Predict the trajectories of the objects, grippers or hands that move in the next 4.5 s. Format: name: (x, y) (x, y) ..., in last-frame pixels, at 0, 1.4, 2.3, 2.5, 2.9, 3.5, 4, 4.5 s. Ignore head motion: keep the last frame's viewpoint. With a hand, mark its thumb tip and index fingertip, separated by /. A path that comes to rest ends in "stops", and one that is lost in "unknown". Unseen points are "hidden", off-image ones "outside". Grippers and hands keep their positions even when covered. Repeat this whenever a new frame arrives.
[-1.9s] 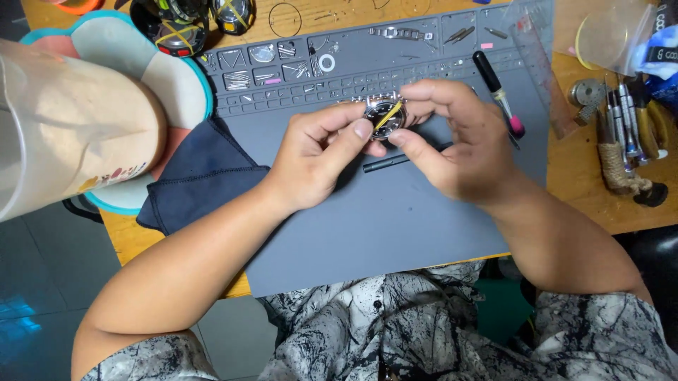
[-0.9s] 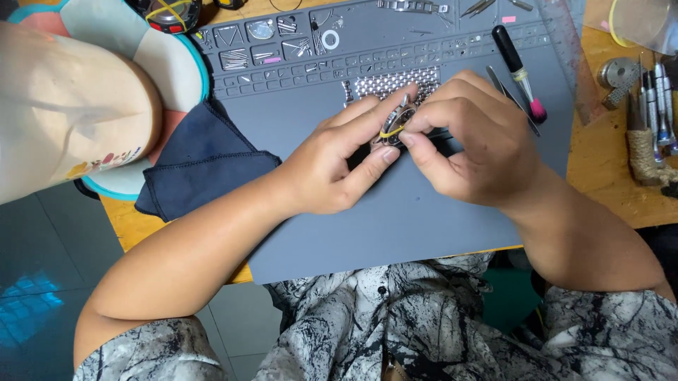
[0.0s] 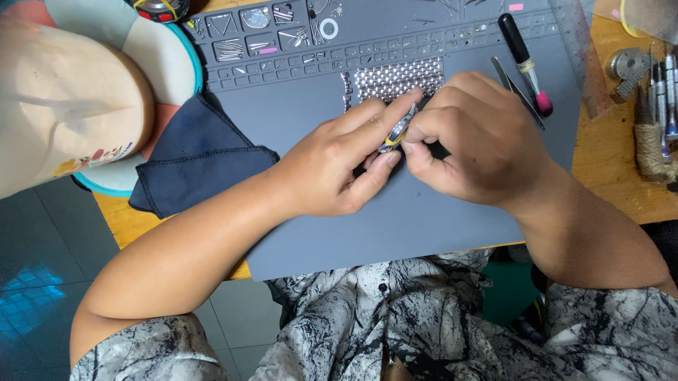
steel watch case with black dial: (398, 130) (405, 141) (393, 124) (392, 126) (396, 130) (406, 129) (383, 114) (389, 120)
yellow rubber band: (393, 141) (406, 151) (393, 131) (394, 131) (399, 134) (403, 123) (383, 117) (387, 122)
round steel watch case back: hidden hidden (388, 124) (387, 126) (392, 130) (404, 130) (381, 117) (388, 121)
left hand: (394, 157)/(413, 96) (407, 169)/(418, 117) (409, 149)/(401, 97) (415, 154)/(402, 106) (412, 164)/(401, 112) (412, 165)/(413, 101) (403, 142)/(397, 85) (405, 150)/(401, 79)
right hand: (407, 129)/(419, 134) (422, 135)/(432, 139) (407, 155)/(431, 159) (409, 151)/(429, 158) (420, 150)/(434, 156) (420, 137)/(445, 128) (428, 140)/(459, 128) (414, 136)/(443, 140)

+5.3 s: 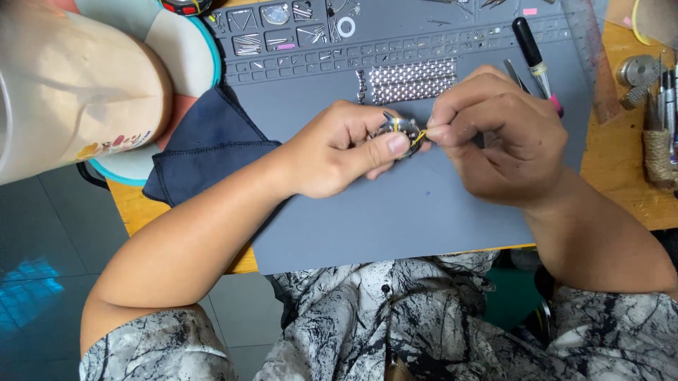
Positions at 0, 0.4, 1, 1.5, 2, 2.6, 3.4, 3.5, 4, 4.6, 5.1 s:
steel watch case with black dial: (399, 137) (390, 95) (388, 110) (402, 134) (396, 119) (406, 142) (389, 97) (380, 88) (394, 118) (393, 114) (405, 124)
yellow rubber band: (415, 138) (403, 108) (383, 106) (405, 125) (416, 115) (425, 139) (413, 106) (407, 99) (405, 123) (429, 135) (429, 126)
left hand: (404, 138)/(398, 159) (388, 98)/(405, 119) (389, 115)/(412, 92) (407, 130)/(431, 113) (399, 123)/(422, 116) (399, 141)/(400, 170) (379, 92)/(385, 140) (373, 87)/(385, 136) (388, 128)/(410, 98) (389, 117)/(397, 144) (402, 128)/(415, 130)
right hand: (438, 122)/(452, 135) (427, 109)/(423, 105) (426, 126)/(401, 134) (434, 131)/(432, 146) (449, 120)/(439, 148) (442, 144)/(442, 160) (434, 125)/(427, 117) (430, 115)/(425, 112) (430, 114)/(427, 112) (422, 119)/(425, 127) (438, 122)/(439, 131)

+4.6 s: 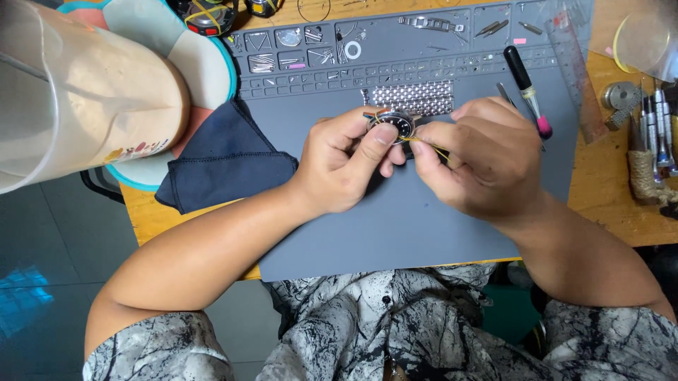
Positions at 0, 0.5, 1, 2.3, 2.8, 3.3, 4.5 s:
steel watch case with black dial: (393, 127) (403, 136) (412, 152) (409, 158) (399, 119) (410, 121) (416, 132)
yellow rubber band: (426, 147) (427, 139) (497, 71) hidden hidden hidden hidden
left hand: (389, 129)/(396, 154) (401, 140)/(413, 142) (417, 158)/(424, 152) (418, 168)/(407, 172) (400, 132)/(412, 116) (396, 135)/(416, 96) (399, 150)/(421, 122)
right hand: (420, 133)/(422, 139) (434, 135)/(434, 143) (485, 76)/(487, 75) (449, 16)/(482, 36) (418, 121)/(406, 104) (429, 109)/(427, 108) (436, 119)/(438, 118)

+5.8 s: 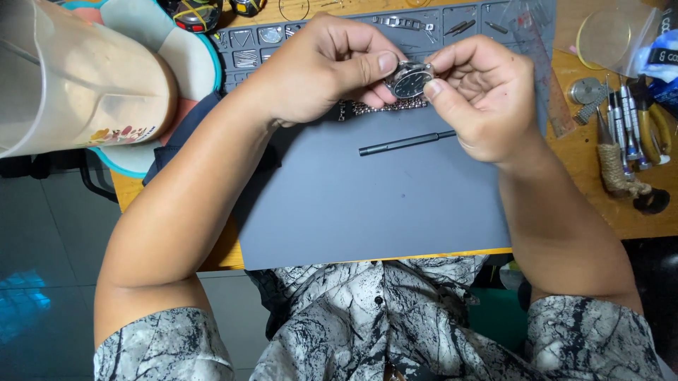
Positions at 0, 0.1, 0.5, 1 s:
left hand: (396, 62)/(403, 74) (392, 46)/(393, 67) (402, 53)/(411, 54) (395, 31)/(398, 46)

